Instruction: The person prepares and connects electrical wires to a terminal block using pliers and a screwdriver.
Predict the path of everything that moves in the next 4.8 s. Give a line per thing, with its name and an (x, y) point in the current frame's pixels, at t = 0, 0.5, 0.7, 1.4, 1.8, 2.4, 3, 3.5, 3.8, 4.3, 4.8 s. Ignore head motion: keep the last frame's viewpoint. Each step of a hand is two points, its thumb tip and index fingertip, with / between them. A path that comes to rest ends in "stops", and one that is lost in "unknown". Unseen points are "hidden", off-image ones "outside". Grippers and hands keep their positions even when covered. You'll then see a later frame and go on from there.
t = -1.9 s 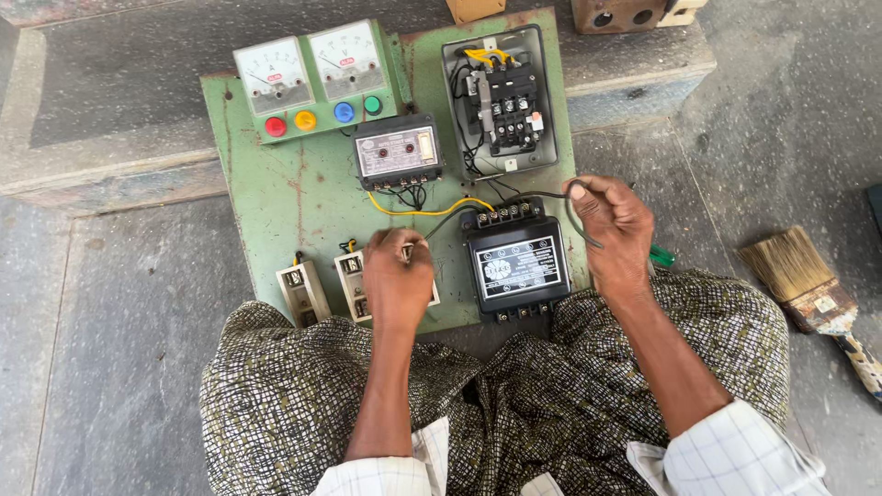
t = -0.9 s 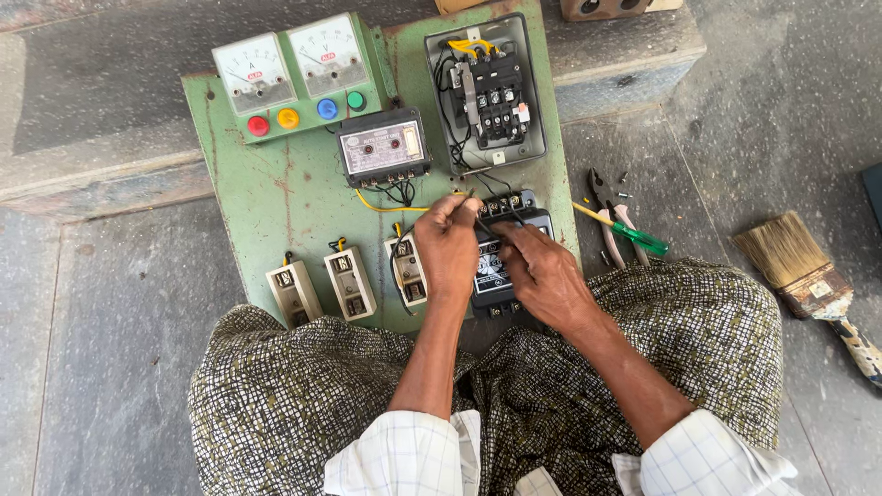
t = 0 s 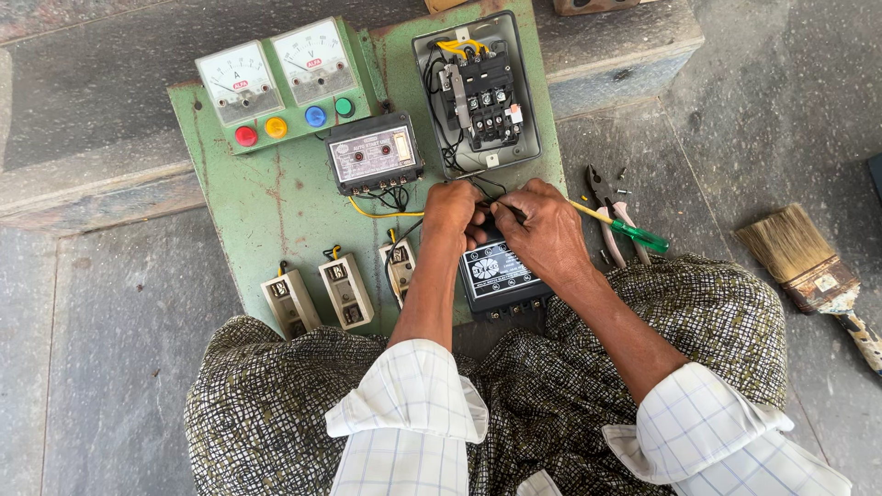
black wire: (487, 209) (481, 203) (482, 202) (477, 178) (478, 182) (460, 197) (456, 188) (442, 134) (467, 163) (474, 171) (475, 201)
left hand: (473, 192)/(483, 205) (472, 180)/(477, 196) (470, 183)/(477, 190) (456, 162)/(449, 149) (455, 160)/(447, 151) (428, 144)/(436, 148) (419, 120)/(423, 122) (402, 74)/(407, 77) (430, 76)/(444, 75) (450, 49)/(462, 49) (598, 231)/(615, 211)
right hand: (499, 211)/(501, 207) (496, 210)/(492, 205) (494, 202)/(494, 198) (490, 195)/(492, 187) (502, 184)/(499, 184) (488, 223)/(496, 192) (464, 239)/(484, 216) (486, 191)/(506, 180) (479, 195)/(488, 188) (478, 190)/(483, 186) (484, 201)/(494, 178)

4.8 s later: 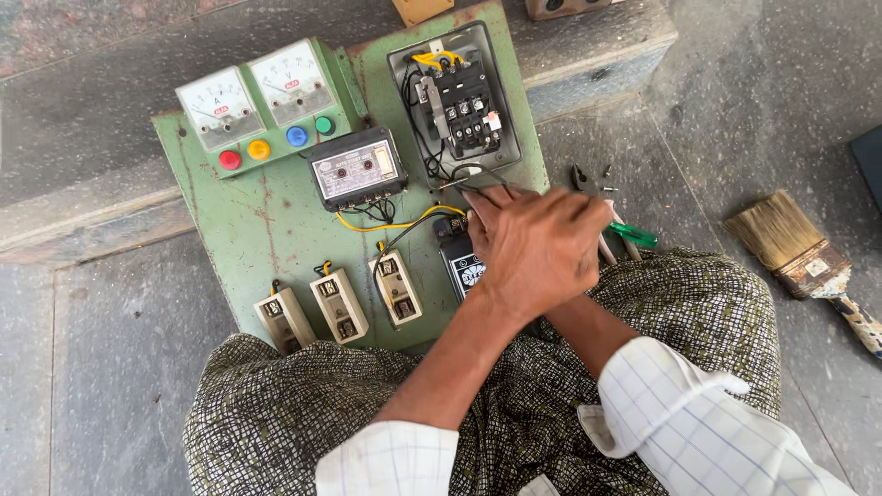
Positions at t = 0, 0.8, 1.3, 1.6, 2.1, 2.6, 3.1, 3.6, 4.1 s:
pink-handled pliers: (606, 214) (606, 214) (606, 214) (606, 214) (605, 197) (705, 165) (622, 207) (608, 193) (569, 147)
green-handled screwdriver: (620, 230) (620, 230) (620, 230) (593, 208) (595, 254) stops
black wire: (462, 207) (517, 180) (529, 188) (526, 184) (526, 184) (525, 175) (517, 163) (515, 168) (487, 142)
left hand: (583, 231)/(597, 211) (489, 194)/(493, 146) (501, 195)/(509, 178) (506, 187)/(507, 176) (510, 187)/(507, 172) (507, 181)/(504, 170) (501, 167)/(497, 163) (504, 171)/(500, 166) (487, 160)/(479, 141)
right hand: (472, 205)/(481, 181) (537, 192)/(532, 188) (578, 185)/(579, 186) (591, 201)/(611, 196) (585, 211)/(607, 191) (635, 172)/(633, 152) (592, 259)/(585, 208) (581, 234)/(580, 191) (544, 184)/(544, 155)

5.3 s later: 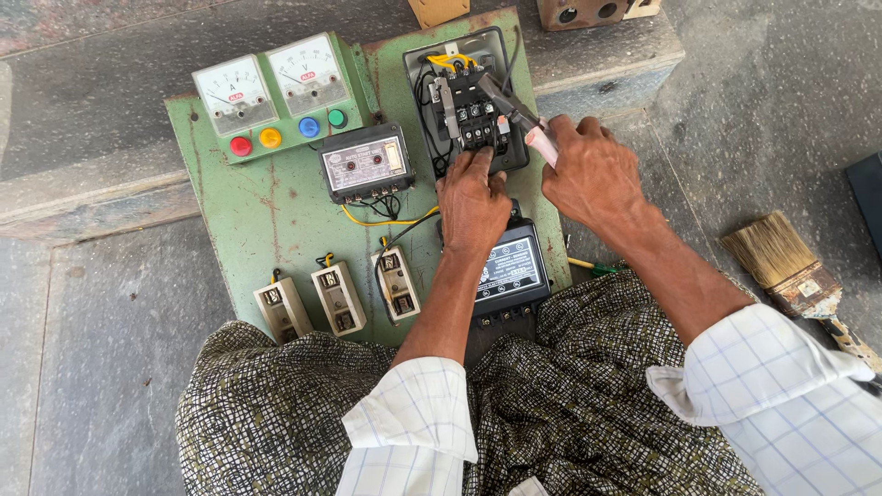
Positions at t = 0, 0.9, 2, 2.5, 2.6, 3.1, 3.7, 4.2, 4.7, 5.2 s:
pink-handled pliers: (529, 127) (508, 131) (520, 125) (528, 130) (528, 130) (521, 143) (534, 196) (540, 187) (540, 178) (526, 171)
black wire: (493, 156) (488, 160) (490, 156) (498, 152) (500, 153) (495, 157) (473, 177) (486, 166) (486, 167) (479, 190)
left hand: (496, 179)/(488, 152) (483, 182)/(478, 144) (487, 167)/(474, 138) (489, 164)/(488, 157) (493, 167)/(492, 159) (500, 169)/(495, 156) (495, 175)/(498, 166) (497, 175)/(501, 166) (493, 174)/(496, 157) (458, 185)/(467, 146)
right hand: (559, 165)/(562, 131) (549, 167)/(549, 130) (556, 162)/(557, 125) (563, 167)/(559, 124) (562, 167)/(557, 125) (561, 178)/(553, 136) (561, 214)/(551, 172) (555, 213)/(549, 167) (555, 202)/(559, 173) (552, 194)/(560, 169)

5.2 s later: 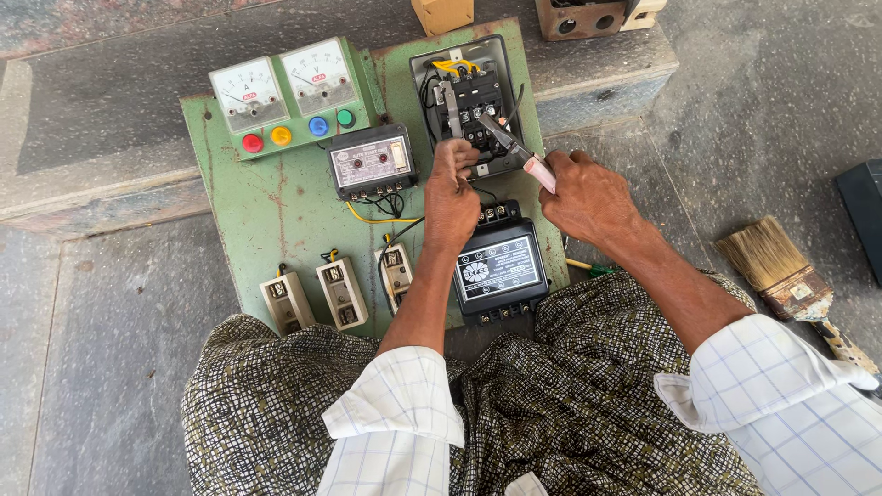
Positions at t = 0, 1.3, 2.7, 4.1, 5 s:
pink-handled pliers: (525, 158) (538, 181) (548, 228) (561, 242) (557, 215)
black wire: (480, 189) (432, 213) (448, 206) stops
left hand: (459, 183)/(468, 146) (492, 176)/(490, 155) (517, 206)/(523, 198) (516, 211)/(529, 197) (526, 202)/(529, 201)
right hand: (550, 193)/(557, 169) (546, 217)/(557, 197) (540, 261)/(542, 250) (537, 269)/(544, 269) (566, 244)/(580, 188)

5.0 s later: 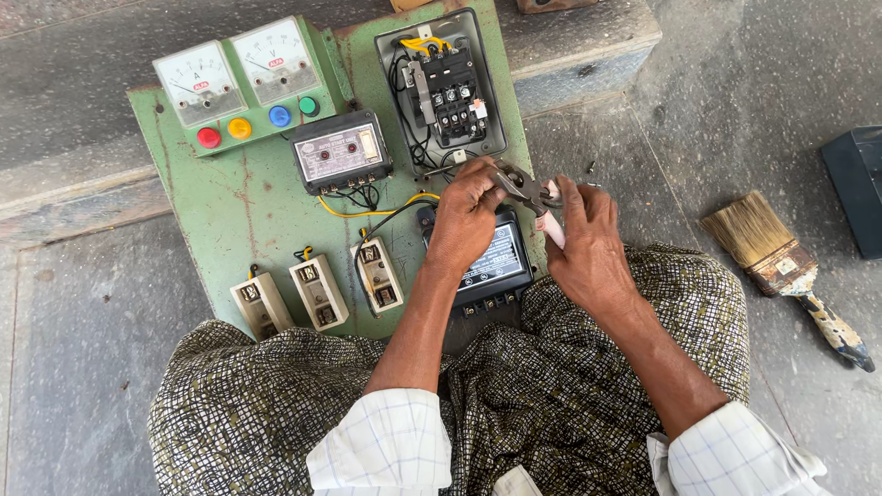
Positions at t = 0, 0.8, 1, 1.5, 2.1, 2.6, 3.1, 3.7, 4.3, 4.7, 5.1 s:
pink-handled pliers: (540, 204) (536, 229) (537, 223) (540, 243) (541, 238) (563, 216) (627, 221) (618, 220) (566, 267) (573, 292) (564, 251)
left hand: (507, 192)/(510, 191) (499, 206)/(505, 192) (504, 198)/(505, 188) (520, 204)/(508, 201) (521, 189)/(521, 192) (490, 179)/(496, 192) (507, 196)/(506, 200) (502, 197)/(501, 189) (493, 197)/(496, 193) stops
right hand: (551, 234)/(564, 176) (525, 268)/(534, 236) (548, 257)/(551, 209) (527, 234)/(524, 236) (503, 156)/(509, 169) (533, 135)/(527, 143) (522, 194)/(522, 185) (511, 204)/(513, 178) (530, 195)/(525, 196) (516, 199)/(515, 202) (575, 179)/(561, 199)

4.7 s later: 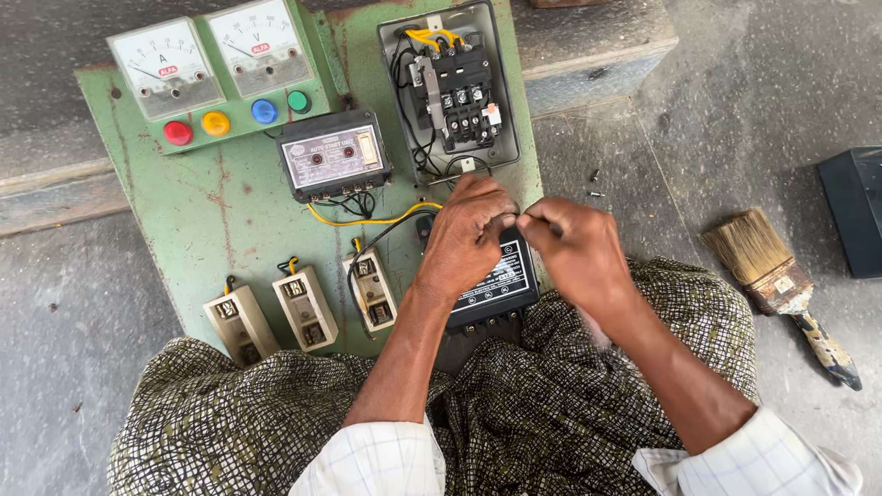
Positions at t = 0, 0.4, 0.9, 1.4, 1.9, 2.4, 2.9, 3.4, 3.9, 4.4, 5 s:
pink-handled pliers: (590, 320) (582, 277) (561, 297) (578, 254) (577, 256) (572, 268) (597, 270) (575, 263) (590, 296) (576, 262) (586, 287)
right hand: (530, 217)/(527, 220) (597, 200)/(580, 220) (528, 335)/(520, 326) (625, 306)/(620, 233) (628, 295)/(623, 237) (615, 312)/(603, 266) (628, 340)/(625, 277) (626, 309)/(622, 246) (602, 356)/(565, 309) (625, 315)/(613, 238) (613, 335)/(569, 316)

